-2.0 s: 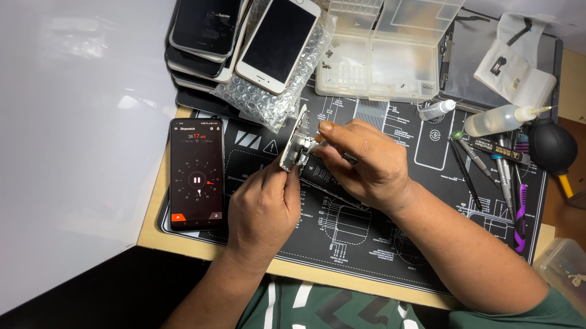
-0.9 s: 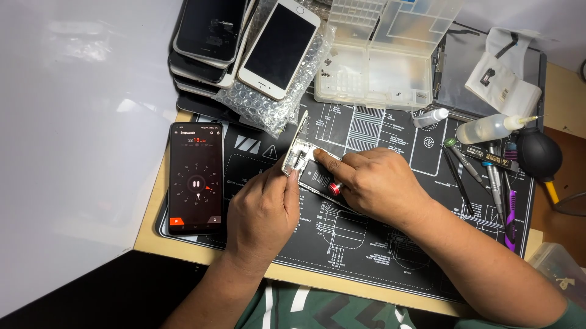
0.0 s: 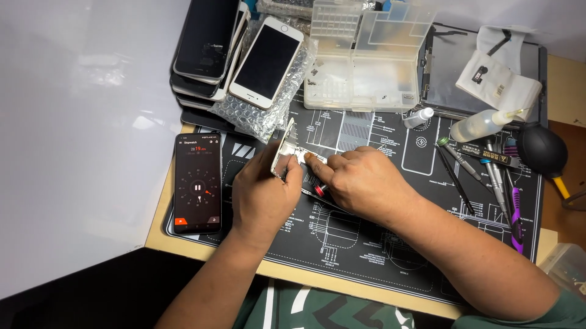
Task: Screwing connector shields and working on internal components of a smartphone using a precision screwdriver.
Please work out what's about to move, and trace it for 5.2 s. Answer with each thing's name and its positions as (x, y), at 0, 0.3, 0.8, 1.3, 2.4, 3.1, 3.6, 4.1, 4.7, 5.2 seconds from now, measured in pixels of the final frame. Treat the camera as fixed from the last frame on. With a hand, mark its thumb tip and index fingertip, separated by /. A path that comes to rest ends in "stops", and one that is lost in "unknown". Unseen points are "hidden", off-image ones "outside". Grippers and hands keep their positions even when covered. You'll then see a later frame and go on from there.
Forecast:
silver precision screwdriver with red cap: (322, 189) (324, 190) (450, 156) (433, 140) (426, 140) (415, 143) (346, 134) (342, 137) (340, 141) (315, 137)
white smartphone with detachable screen: (309, 175) (310, 176) (324, 179) (329, 177) (330, 176) (326, 177) (318, 177) stops
left hand: (288, 159)/(287, 150) (298, 155)/(284, 151) (293, 156)/(285, 168) (298, 155)/(289, 157) (299, 155)/(290, 158) (298, 157)/(290, 154) stops
right hand: (328, 177)/(309, 156) (331, 178)/(307, 154) (471, 149)/(424, 122) (409, 140)/(404, 135) (404, 140)/(399, 135) (390, 145)/(385, 138) (328, 138)/(322, 140) (324, 139)/(318, 140) (325, 145)/(319, 146) (304, 145)/(305, 138)

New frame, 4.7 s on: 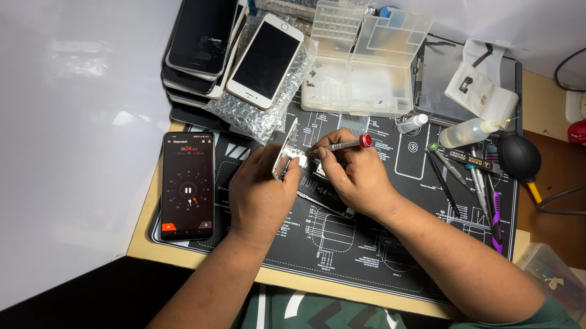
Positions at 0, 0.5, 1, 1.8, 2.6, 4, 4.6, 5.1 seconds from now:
silver precision screwdriver with red cap: (341, 146) (317, 143) (313, 142) (310, 144) (310, 147) (385, 124) (435, 143) (437, 139)
white smartphone with detachable screen: (315, 183) (315, 184) (314, 185) (314, 185) (312, 183) (325, 183) stops
right hand: (325, 150)/(319, 151) (305, 150)/(306, 143) (307, 152)/(314, 119) (315, 138)/(311, 115) (312, 143)/(305, 120) (370, 135)/(394, 95) (409, 152)/(421, 138) (415, 144)/(417, 137)

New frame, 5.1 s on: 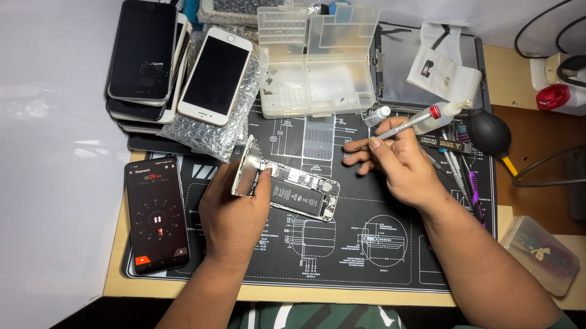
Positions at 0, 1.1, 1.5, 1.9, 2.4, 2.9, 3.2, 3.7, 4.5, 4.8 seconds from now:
silver precision screwdriver with red cap: (396, 131) (378, 141) (318, 83) (292, 84) (299, 81) (307, 65) (314, 59) (298, 64) (306, 71) (361, 108)
right hand: (375, 139)/(377, 131) (346, 139)/(344, 129) (299, 89)/(296, 89) (280, 91)/(282, 92) (285, 87)/(285, 89) (290, 74)/(293, 78) (302, 65)/(301, 70) (284, 76)/(284, 72) (290, 81)/(289, 79) (346, 117)/(342, 121)

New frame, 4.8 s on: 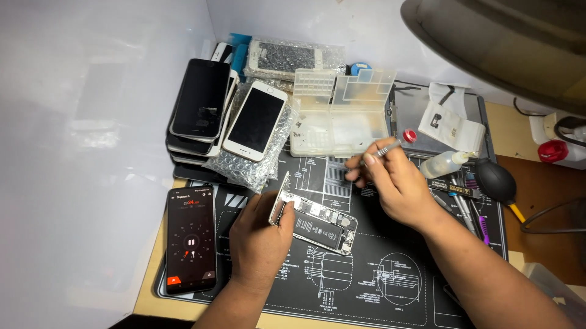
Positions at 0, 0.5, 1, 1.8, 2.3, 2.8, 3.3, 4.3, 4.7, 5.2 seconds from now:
silver precision screwdriver with red cap: (383, 152) (414, 172) (421, 182) (409, 184) (415, 185) (359, 184) (339, 183) (336, 186) (337, 187) (334, 190)
left hand: (286, 206)/(280, 204) (289, 201)/(281, 207) stops
right hand: (370, 159)/(366, 162) (401, 176)/(398, 180) (403, 187)/(398, 181) (389, 191)/(390, 184) (395, 190)/(399, 184) (337, 186)/(343, 184) (321, 187)/(328, 186) (319, 190)/(325, 189) (320, 191)/(325, 189) (317, 195)/(321, 193)

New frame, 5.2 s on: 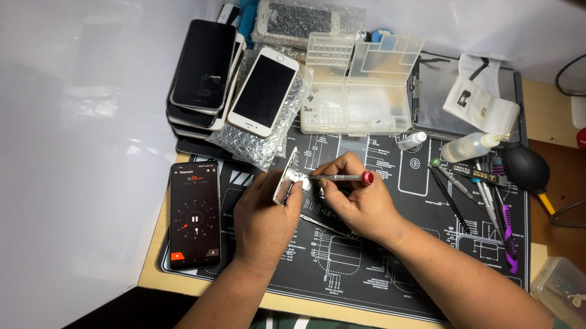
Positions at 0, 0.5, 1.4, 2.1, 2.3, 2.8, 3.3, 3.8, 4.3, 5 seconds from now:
silver precision screwdriver with red cap: (342, 177) (312, 172) (309, 180) (410, 175) (402, 200) (415, 198) (441, 204) (446, 209) stops
white smartphone with detachable screen: (317, 204) (317, 207) (317, 208) (327, 207) (332, 207) (336, 208) (331, 206) (336, 209) (337, 212) (341, 220)
left hand: (296, 184)/(288, 181) (293, 187)/(286, 181) (294, 185)/(288, 183) (296, 186)/(292, 182) (297, 194)/(299, 185) (293, 207)/(296, 175) (297, 218)/(299, 185) (298, 221)/(296, 188) (313, 203)/(303, 174) (289, 191)/(320, 180)
right hand: (324, 182)/(328, 180) (303, 176)/(307, 172) (314, 172)/(303, 161) (391, 182)/(386, 167) (399, 207)/(393, 193) (421, 215)/(413, 189) (445, 218)/(445, 200) (374, 242)/(375, 206) (349, 242)/(349, 206) (350, 251)/(348, 211)

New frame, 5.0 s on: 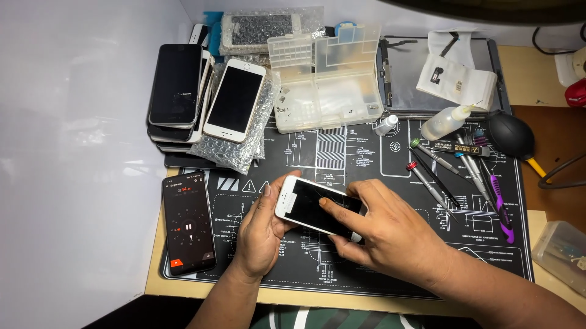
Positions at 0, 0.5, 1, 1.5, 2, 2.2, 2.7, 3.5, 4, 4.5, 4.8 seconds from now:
white smartphone with detachable screen: (320, 208) (317, 207) (330, 213) (322, 209) (324, 213) (323, 214) (340, 218) (324, 216) (336, 216) stops
left hand: (266, 187)/(299, 174) (290, 199)/(302, 177) (300, 211)/(311, 184) (312, 216)/(309, 205) (316, 221)/(320, 208) (327, 227)/(320, 208) (332, 231)/(315, 222) (305, 226)/(290, 211) (327, 233)/(325, 208) (325, 227)/(328, 212) (325, 226)/(329, 212)
right hand: (332, 237)/(322, 199) (326, 235)/(317, 201) (353, 207)/(341, 167) (362, 213)/(346, 200) (355, 216)/(341, 205) (355, 217)/(343, 205) (347, 229)/(335, 215) (348, 230)/(338, 221) (360, 221)/(350, 211) stops

